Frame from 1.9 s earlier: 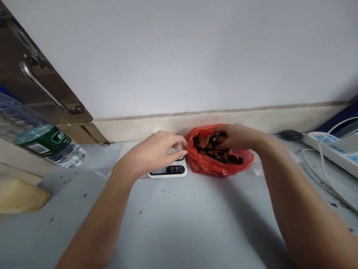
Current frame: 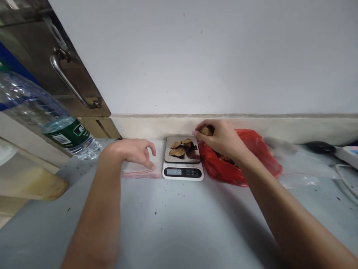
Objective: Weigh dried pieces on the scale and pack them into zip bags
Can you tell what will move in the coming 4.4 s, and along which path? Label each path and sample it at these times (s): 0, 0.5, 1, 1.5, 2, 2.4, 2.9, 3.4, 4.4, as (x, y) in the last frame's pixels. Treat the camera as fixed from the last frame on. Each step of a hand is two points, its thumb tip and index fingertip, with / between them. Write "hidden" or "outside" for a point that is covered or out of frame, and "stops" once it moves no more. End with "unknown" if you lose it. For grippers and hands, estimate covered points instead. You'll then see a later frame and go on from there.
clear zip bag: hidden (143, 158) (171, 144) (177, 145) (181, 141) (189, 137) (169, 134) (165, 148) (174, 140)
left hand: (157, 168)/(153, 157) (143, 163)/(147, 161) (177, 144)/(169, 127) (190, 144)/(170, 128) (185, 134)/(169, 125) (198, 130)/(189, 115) (179, 154)/(174, 123) (171, 163)/(169, 139) (185, 145)/(183, 120)
right hand: (194, 133)/(194, 135) (219, 145)/(223, 144) (187, 135)/(185, 131) (184, 138)/(198, 131) (190, 138)/(199, 132) (187, 141)/(183, 135) (183, 133)/(186, 131) (192, 153)/(186, 153) (188, 138)/(183, 134)

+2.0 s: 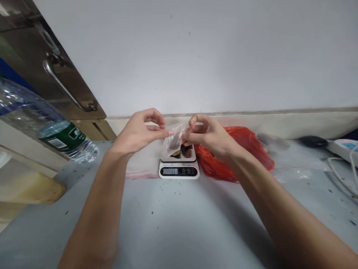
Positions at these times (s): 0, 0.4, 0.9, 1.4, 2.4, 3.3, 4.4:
clear zip bag: (174, 141) (182, 137) (163, 135) (160, 148) (167, 140) (183, 142) (184, 144)
left hand: (177, 134)/(162, 126) (189, 130)/(180, 116) (173, 153)/(168, 124) (166, 163)/(165, 140) (177, 145)/(176, 121) (179, 125)/(176, 129) (173, 124)/(165, 136)
right hand: (182, 137)/(192, 131) (181, 141)/(176, 135) (177, 133)/(180, 131) (188, 152)/(182, 152) (180, 138)/(175, 135) (193, 130)/(196, 124) (202, 136)/(214, 140)

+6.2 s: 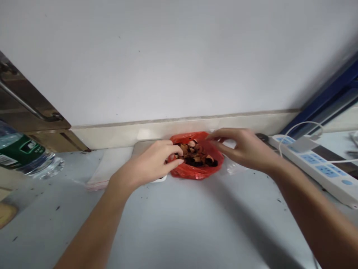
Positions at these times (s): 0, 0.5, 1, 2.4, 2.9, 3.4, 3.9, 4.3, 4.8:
bunch of dried peel pieces: hidden hidden hidden (185, 142) (135, 150) (137, 153) (135, 157) stops
left hand: (181, 159)/(181, 163) (162, 157)/(160, 165) (165, 159)/(163, 165) (144, 163)/(155, 152) (125, 158)/(130, 147) (130, 159)/(133, 152) (132, 162)/(136, 147) (153, 180)/(159, 137) (145, 157)/(151, 138)
right hand: (210, 143)/(203, 146) (187, 163)/(183, 154) (181, 160)/(182, 154) (191, 148)/(189, 149) (144, 151)/(137, 147) (147, 152)/(145, 141) (153, 144)/(154, 140) (162, 141)/(163, 142) (153, 148)/(154, 149)

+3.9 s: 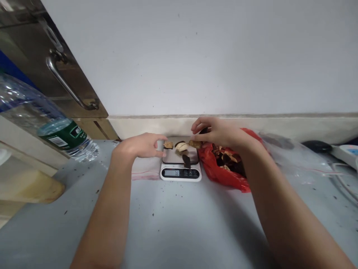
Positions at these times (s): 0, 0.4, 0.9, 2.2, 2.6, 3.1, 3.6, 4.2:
clear zip bag: hidden hidden hidden (143, 160) (151, 142) (169, 142) (156, 136) (150, 144)
left hand: (168, 155)/(167, 140) (189, 178)/(194, 132) (181, 152)/(185, 132) (141, 157)/(149, 152) (156, 140)/(151, 122) (169, 138)/(165, 114) (165, 152)/(157, 123) (159, 155)/(154, 134)
right hand: (192, 139)/(193, 134) (204, 137)/(205, 138) (190, 143)/(191, 144) (210, 143)/(205, 142) (161, 142)/(157, 142) (169, 139)/(171, 139) (174, 131)/(177, 127) (186, 151)/(176, 143)

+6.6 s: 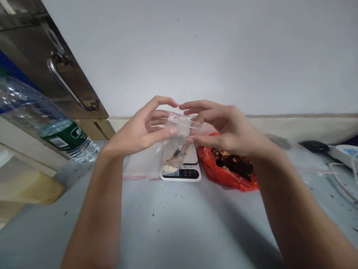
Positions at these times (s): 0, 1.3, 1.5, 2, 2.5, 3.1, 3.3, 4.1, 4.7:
bunch of dried peel pieces: (175, 159) (198, 158) (196, 157) (194, 158) (187, 155) (190, 155) (223, 142) (274, 135) (274, 135)
clear zip bag: (178, 142) (193, 147) (192, 146) (190, 147) (190, 142) (206, 140) (246, 124) (296, 149) (296, 149)
left hand: (180, 131)/(179, 115) (196, 129)/(186, 114) (197, 130)/(185, 118) (188, 129)/(182, 136) (177, 126)/(171, 132) (221, 115)/(222, 121) (243, 109)/(248, 107) (247, 158)/(243, 161) (219, 155)/(220, 162)
right hand: (186, 140)/(195, 140) (187, 130)/(195, 135) (192, 132)/(201, 138) (194, 131)/(198, 137) (211, 129)/(216, 134) (212, 146)/(209, 151) (248, 132)/(228, 125) (303, 134)/(282, 136) (239, 172)/(220, 156)

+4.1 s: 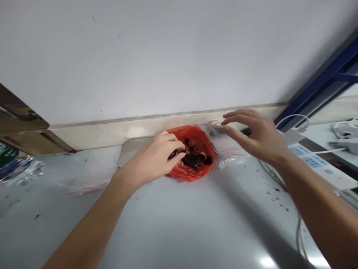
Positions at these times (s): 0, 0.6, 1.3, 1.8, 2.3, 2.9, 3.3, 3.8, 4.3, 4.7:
bunch of dried peel pieces: hidden hidden (185, 145) (180, 133) (136, 153) stops
left hand: (184, 154)/(185, 156) (158, 155)/(162, 161) (158, 158)/(160, 164) (133, 157)/(138, 156) (108, 162)/(114, 156) (111, 161)/(116, 156) (106, 167)/(109, 167) (95, 189)/(106, 171) (93, 191)/(109, 173) (83, 173)/(99, 165)
right hand: (221, 128)/(214, 130) (187, 166)/(175, 154) (188, 153)/(185, 155) (177, 146)/(174, 144) (135, 155)/(133, 152) (129, 151)/(135, 139) (175, 155)/(176, 153) (173, 152)/(172, 150) (149, 151)/(149, 148) (136, 145)/(135, 143)

